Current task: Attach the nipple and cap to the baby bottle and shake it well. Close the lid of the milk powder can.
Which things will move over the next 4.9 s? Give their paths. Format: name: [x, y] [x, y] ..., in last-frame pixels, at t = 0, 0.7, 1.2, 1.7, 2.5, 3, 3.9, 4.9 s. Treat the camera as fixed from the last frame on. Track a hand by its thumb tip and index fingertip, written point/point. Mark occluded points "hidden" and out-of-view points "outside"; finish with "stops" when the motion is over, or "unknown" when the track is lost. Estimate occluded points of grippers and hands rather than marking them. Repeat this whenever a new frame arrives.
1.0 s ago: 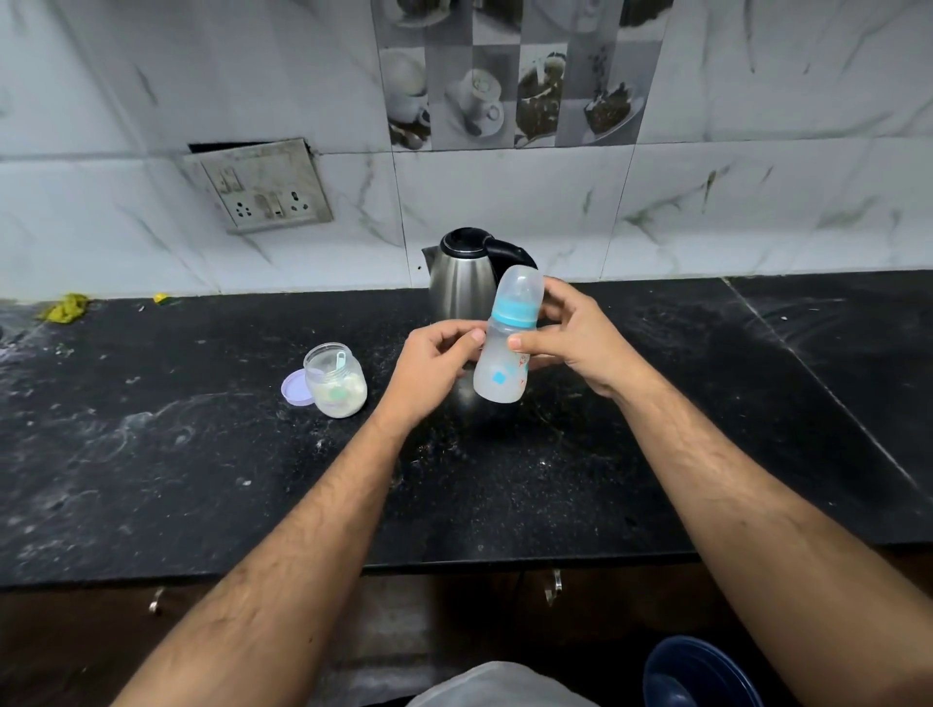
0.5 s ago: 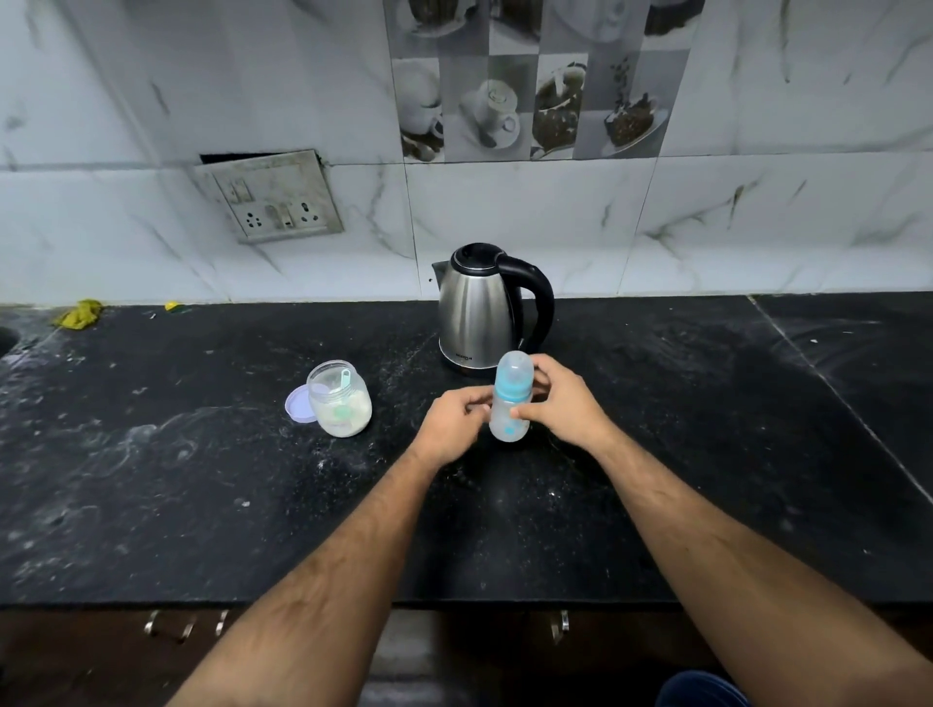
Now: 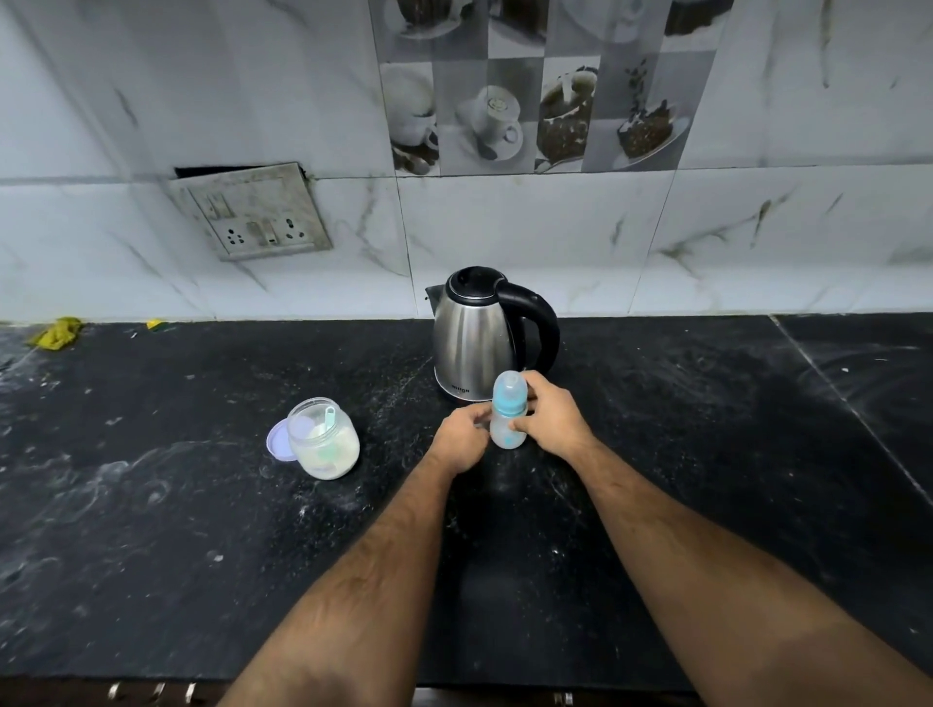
clear milk powder jar: [324, 439] [324, 439] [324, 439] [326, 436] [369, 437] [403, 437] [371, 446] [368, 443]
round lavender jar lid: [286, 440] [286, 440] [286, 440] [286, 440] [302, 435] [345, 410] [364, 387] [361, 391]
left hand: [488, 436]/[505, 410] [457, 469]/[460, 439] [330, 488]/[335, 479] [292, 459]/[301, 433] [314, 456]/[304, 410] [354, 388]/[352, 402] [354, 379]/[393, 374] [368, 358]/[385, 382]
right hand: [514, 430]/[511, 386] [511, 467]/[524, 462] [380, 483]/[392, 463] [301, 482]/[347, 416] [345, 469]/[384, 422] [373, 466]/[418, 420] [339, 461]/[364, 430] [317, 458]/[374, 418]

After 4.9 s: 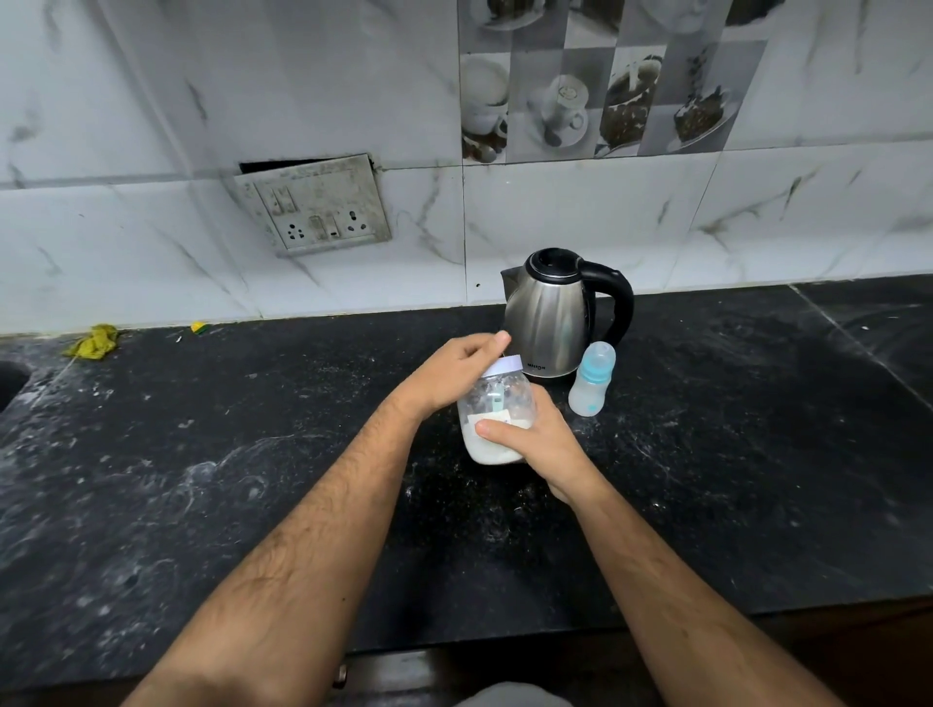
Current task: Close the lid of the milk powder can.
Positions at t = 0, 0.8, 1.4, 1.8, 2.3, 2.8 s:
clear milk powder jar: [496, 415] [514, 401] [520, 399] [516, 407] [517, 438] [519, 398]
round lavender jar lid: [494, 364] [515, 347] [517, 347] [512, 362] [523, 406] [520, 375]
left hand: [510, 331]/[515, 356] [523, 349]/[521, 342] [543, 353]/[539, 336] [488, 323]/[501, 332] [494, 409]/[503, 410] [499, 377]/[496, 373]
right hand: [469, 429]/[493, 392] [494, 410]/[505, 379] [494, 419]/[530, 362] [492, 433]/[530, 376] [503, 468]/[528, 418] [517, 429]/[530, 384]

